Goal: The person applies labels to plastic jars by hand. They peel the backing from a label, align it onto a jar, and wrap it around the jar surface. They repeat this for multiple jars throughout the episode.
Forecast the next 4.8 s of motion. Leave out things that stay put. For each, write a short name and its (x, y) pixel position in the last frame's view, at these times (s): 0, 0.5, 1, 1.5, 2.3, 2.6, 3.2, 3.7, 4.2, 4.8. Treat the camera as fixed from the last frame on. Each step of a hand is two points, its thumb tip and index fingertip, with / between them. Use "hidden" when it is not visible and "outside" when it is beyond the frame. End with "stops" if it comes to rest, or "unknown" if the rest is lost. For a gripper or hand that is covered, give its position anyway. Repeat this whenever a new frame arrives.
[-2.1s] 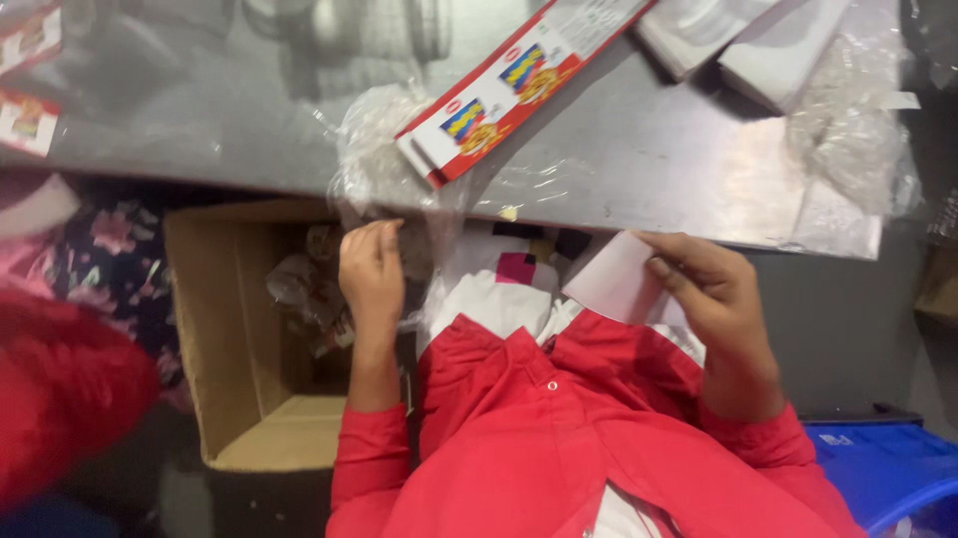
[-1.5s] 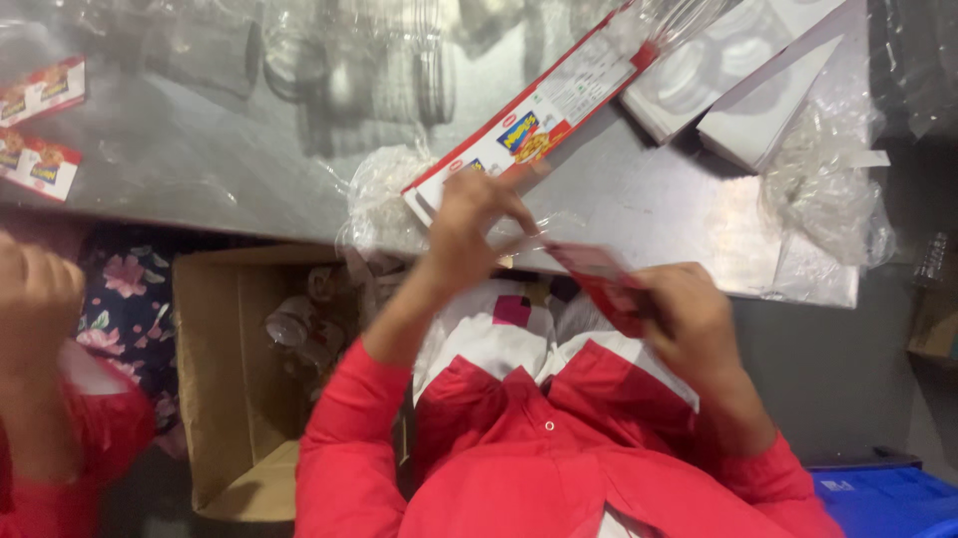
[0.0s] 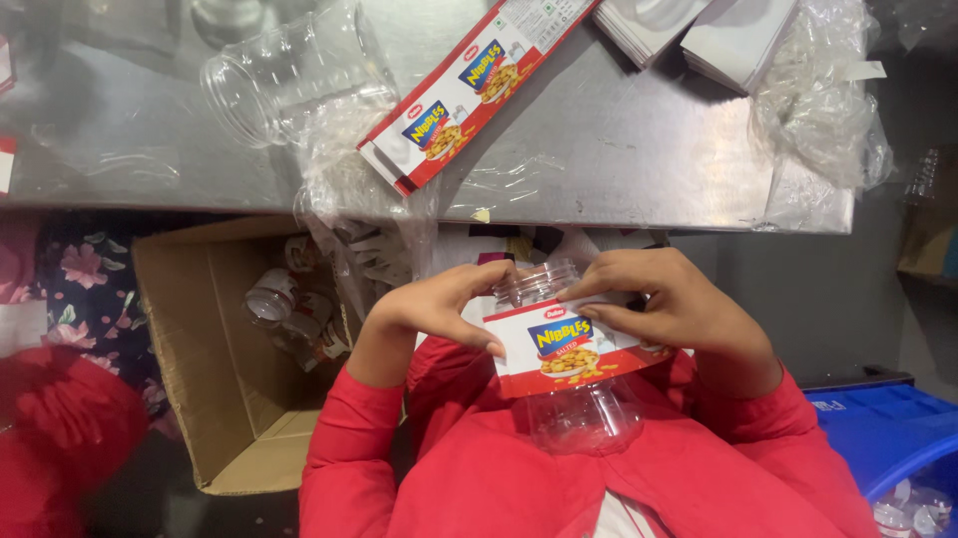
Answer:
red and white Nibbles label: (569, 345) (535, 301) (553, 189) (584, 211) (598, 214) (579, 195) (210, 316) (269, 294) (269, 294) hidden
clear plastic jar: (569, 363) (556, 332) (576, 194) (601, 221) (609, 218) (581, 190) (203, 322) (265, 292) (265, 292) hidden
red and white Nibbles label: hidden hidden hidden hidden hidden hidden (683, 256) (622, 272) (592, 287) (596, 269)
left hand: (498, 356)/(531, 291) (478, 320)/(492, 263) (525, 227)/(496, 203) (547, 233)/(517, 220) (535, 233)/(529, 225) (577, 278)/(563, 272) (184, 305)/(93, 320) (546, 257)/(558, 250) (561, 277)/(569, 246) (579, 305)/(569, 262)
right hand: (589, 317)/(566, 296) (611, 318)/(585, 272) (562, 277)/(589, 249) (605, 287)/(594, 284) (601, 251)/(620, 234) (585, 249)/(575, 230) (731, 236)/(739, 229) (550, 319)/(555, 297) (572, 279)/(570, 262) (628, 264)/(631, 252)

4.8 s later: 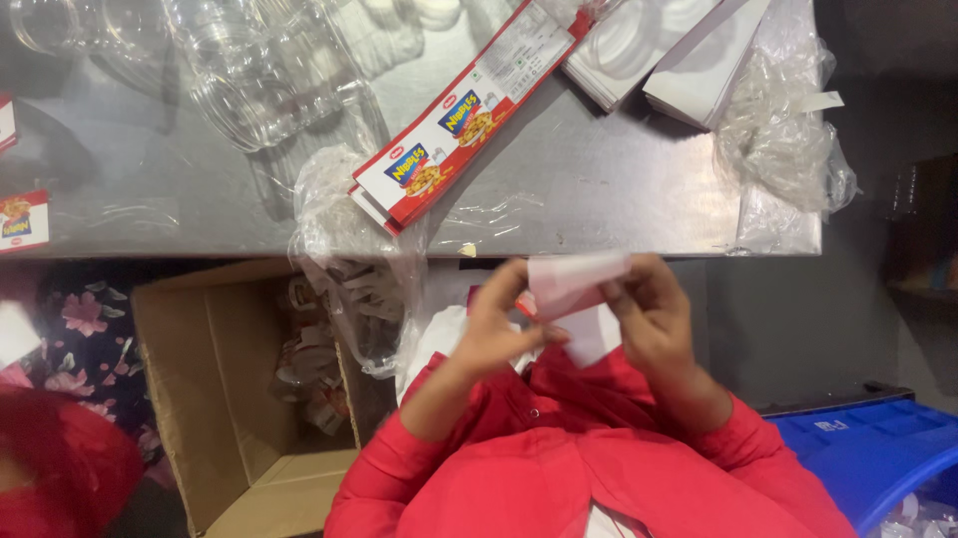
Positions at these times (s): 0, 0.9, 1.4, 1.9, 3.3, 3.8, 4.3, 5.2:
red and white Nibbles label: (578, 291) (548, 320) (549, 321) (555, 315) (555, 319) (760, 358) (565, 481) (561, 360)
clear plastic jar: (277, 82) (277, 82) (277, 82) (277, 82) (277, 82) (277, 82) (501, 319) (540, 371)
left hand: (563, 326)/(552, 286) (525, 290)/(522, 267) (508, 280)/(521, 277) (549, 288)/(545, 268) (526, 311)/(528, 271) (274, 121)/(206, 118) (440, 313)/(448, 257) (491, 369)/(527, 297)
right hand: (607, 286)/(609, 274) (551, 308)/(543, 282) (554, 310)/(551, 302) (566, 297)/(558, 282) (555, 289)/(530, 283) (757, 315)/(768, 296) (634, 435)/(598, 425) (578, 331)/(567, 313)

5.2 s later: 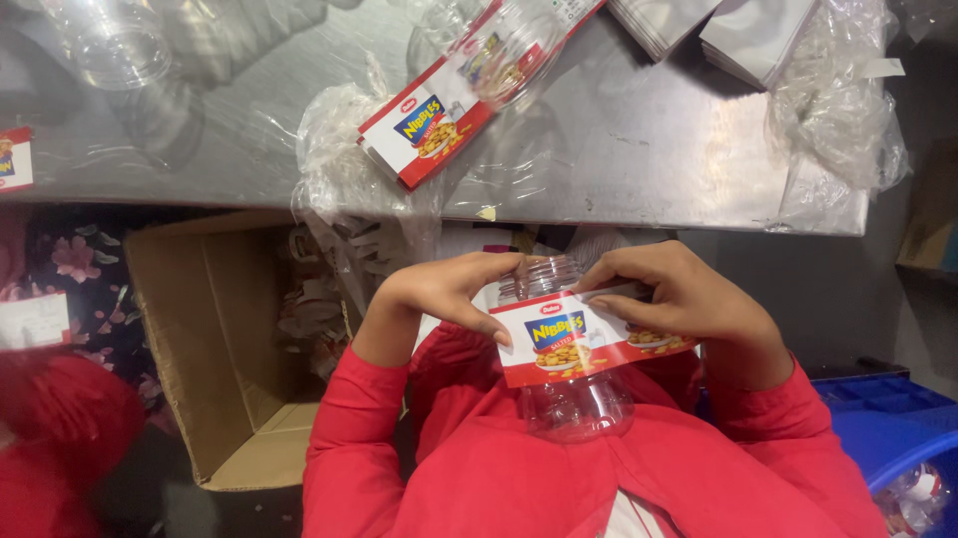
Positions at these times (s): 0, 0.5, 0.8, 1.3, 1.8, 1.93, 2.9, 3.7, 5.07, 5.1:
red and white Nibbles label: (576, 336) (545, 242) (540, 179) (563, 197) (557, 199) (558, 197) (242, 294) (282, 275) stops
clear plastic jar: (563, 351) (573, 270) (552, 175) (580, 208) (574, 209) (574, 205) (233, 302) (280, 282) stops
red and white Nibbles label: hidden hidden hidden hidden hidden hidden (668, 250) (568, 292) (739, 215) (739, 216)
left hand: (504, 343)/(544, 269) (501, 274)/(482, 239) (531, 223)/(496, 212) (507, 212)/(511, 207) (506, 208)/(515, 207) (509, 209)/(514, 208) (210, 303)/(164, 320) (529, 273)/(537, 250) (528, 276)/(525, 264) (533, 277)/(530, 264)
right hand: (600, 309)/(587, 288) (594, 316)/(604, 235) (576, 275)/(592, 243) (593, 265)/(596, 250) (588, 266)/(588, 258) (596, 256)/(595, 242) (731, 223)/(747, 208) (574, 293)/(563, 255) (865, 215)/(941, 193) (856, 207)/outside

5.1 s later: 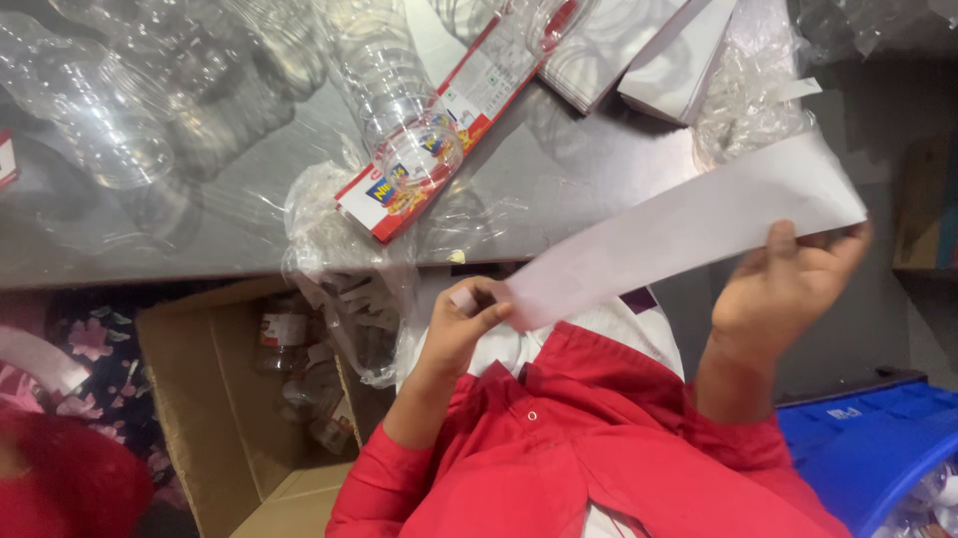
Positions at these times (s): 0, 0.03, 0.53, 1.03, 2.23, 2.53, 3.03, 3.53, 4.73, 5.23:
red and white Nibbles label: (681, 232) (680, 232) (543, 326) (550, 326) (572, 299) (569, 330) (656, 422) (739, 290) (573, 364) (518, 254)
clear plastic jar: (392, 97) (392, 97) (392, 97) (392, 97) (392, 97) (392, 97) (377, 87) (554, 326) (566, 386) (550, 272)
left hand: (506, 308)/(503, 297) (512, 309)/(509, 297) (524, 311)/(525, 281) (522, 302)/(530, 300) (379, 289)/(362, 274) (524, 325)/(531, 295) (402, 163)/(402, 135) (471, 279)/(494, 269) (507, 365)/(532, 294) (486, 293)/(471, 247)
right hand: (780, 220)/(842, 193) (767, 213)/(861, 190) (549, 320)/(542, 307) (554, 322)/(542, 308) (592, 277)/(588, 257) (541, 297)/(520, 294) (684, 385)/(651, 365) (753, 267)/(759, 237) (589, 332)/(587, 320) (582, 309)/(579, 262)

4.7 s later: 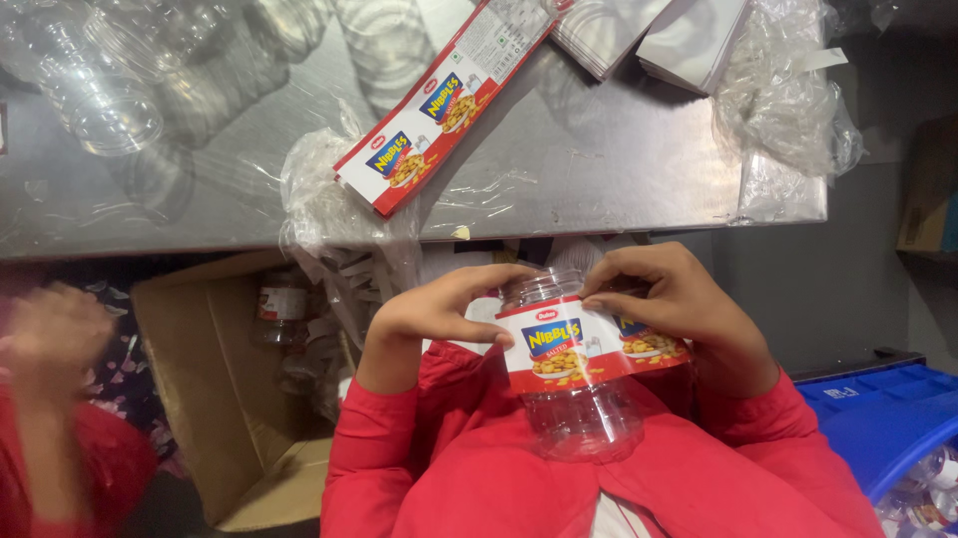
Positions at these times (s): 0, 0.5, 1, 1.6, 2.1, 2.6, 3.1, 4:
red and white Nibbles label: (576, 344) (521, 230) (519, 215) (540, 226) (553, 244) (238, 320) (247, 303) (247, 303)
clear plastic jar: (569, 366) (555, 248) (538, 210) (552, 226) (552, 244) (232, 324) (244, 303) (244, 303)
red and white Nibbles label: hidden hidden hidden hidden hidden (660, 247) (576, 276) (582, 265)
left hand: (508, 344)/(535, 272) (487, 270)/(472, 223) (508, 253)/(472, 231) (499, 258)/(487, 231) (516, 286)/(505, 253) (197, 317)/(102, 332) (514, 279)/(508, 251) (428, 238)/(441, 231)
right hand: (593, 311)/(591, 299) (586, 288)/(584, 239) (554, 301)/(569, 272) (564, 264)/(578, 252) (599, 243)/(598, 237) (747, 217)/(765, 211) (528, 336)/(538, 309) (603, 252)/(598, 237)

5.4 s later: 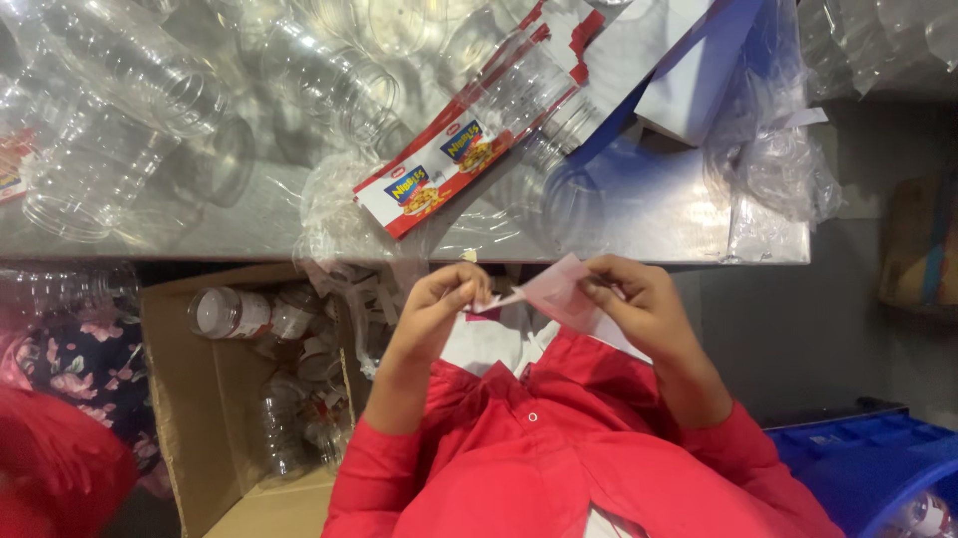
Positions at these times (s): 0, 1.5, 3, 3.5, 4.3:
red and white Nibbles label: (572, 299) (767, 235) (601, 364) (575, 311) (565, 258)
clear plastic jar: (542, 102) (542, 102) (601, 382) (599, 347) (576, 253)
left hand: (468, 284)/(475, 293) (567, 167)/(630, 140) (532, 388)/(575, 306) (531, 347)/(552, 282) (551, 286)/(524, 267)
right hand: (583, 287)/(575, 272) (784, 304)/(822, 296) (637, 354)/(611, 338) (648, 349)/(616, 284) (573, 350)/(591, 319)

